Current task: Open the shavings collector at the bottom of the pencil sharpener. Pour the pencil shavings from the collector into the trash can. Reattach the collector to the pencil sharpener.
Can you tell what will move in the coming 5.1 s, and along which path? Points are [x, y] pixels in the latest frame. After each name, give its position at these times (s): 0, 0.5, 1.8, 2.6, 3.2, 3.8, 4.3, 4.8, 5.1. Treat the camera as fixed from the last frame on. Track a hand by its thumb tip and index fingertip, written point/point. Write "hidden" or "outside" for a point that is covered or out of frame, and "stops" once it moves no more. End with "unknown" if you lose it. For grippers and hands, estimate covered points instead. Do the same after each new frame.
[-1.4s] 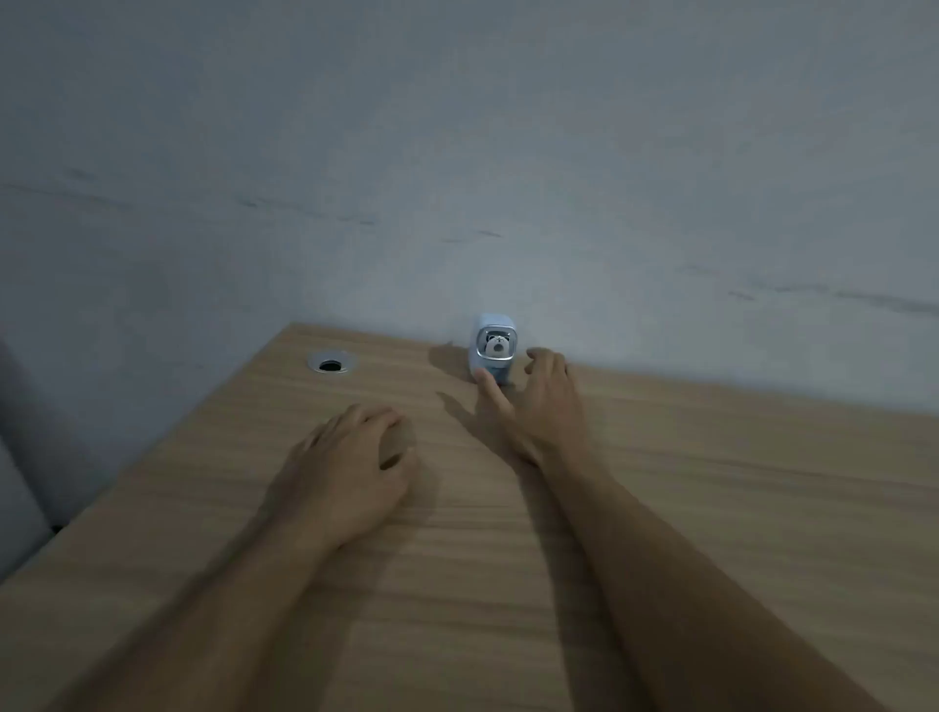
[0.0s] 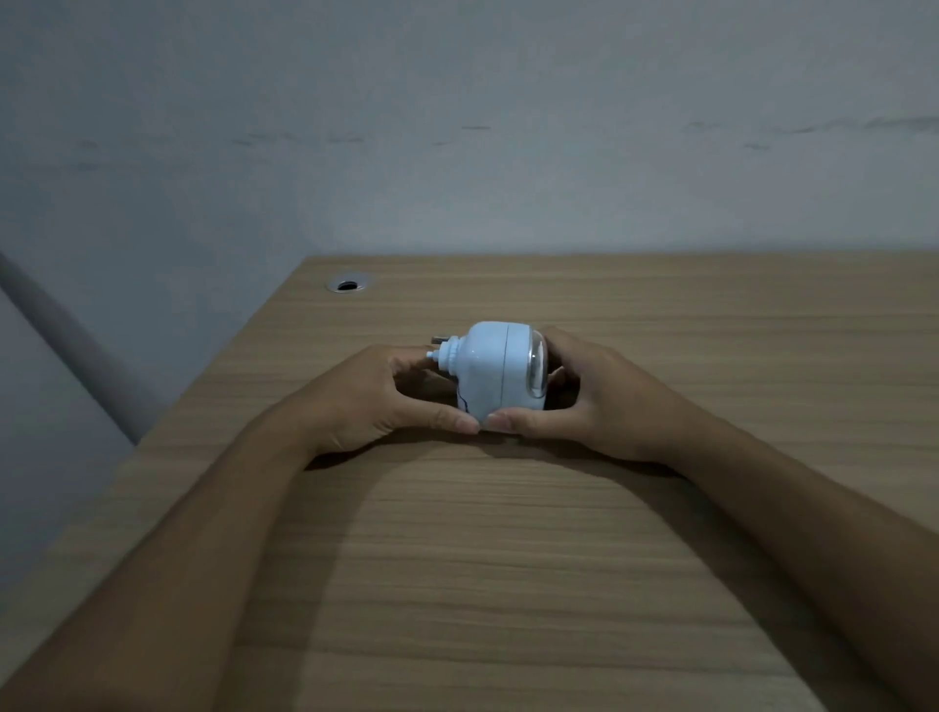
light blue pencil sharpener: [499, 373] [529, 380] hidden hidden hidden hidden hidden hidden [523, 390]
light blue shavings collector tray: [462, 404] [445, 420] outside outside outside outside outside outside outside
left hand: [468, 424]/[483, 377] [421, 454]/[429, 392] outside outside outside outside outside outside outside
right hand: [498, 416]/[494, 341] [525, 426]/[516, 346] outside outside outside outside outside outside outside

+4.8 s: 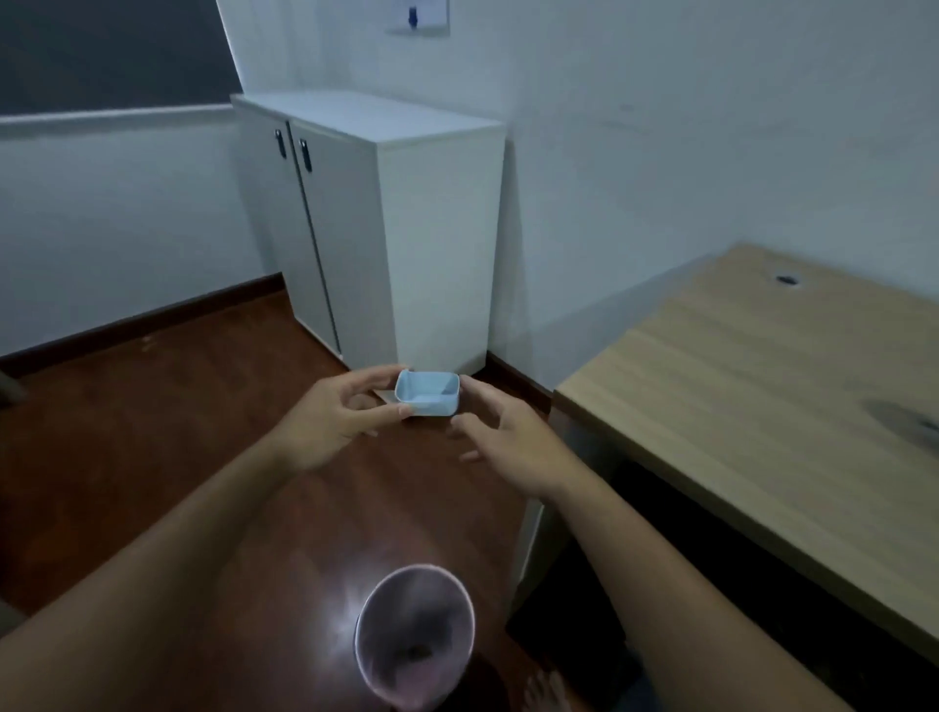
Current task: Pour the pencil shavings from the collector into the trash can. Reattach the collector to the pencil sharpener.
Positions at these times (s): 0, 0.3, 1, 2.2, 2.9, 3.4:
light blue shavings collector tray: [427, 392] [513, 285] [888, 385] outside hidden hidden
left hand: [408, 411]/[411, 372] [489, 294]/[494, 259] [855, 392]/[859, 357] outside/[921, 353] [938, 391]/outside [920, 341]/outside
right hand: [455, 418]/[437, 374] [590, 298]/[590, 244] outside outside outside outside

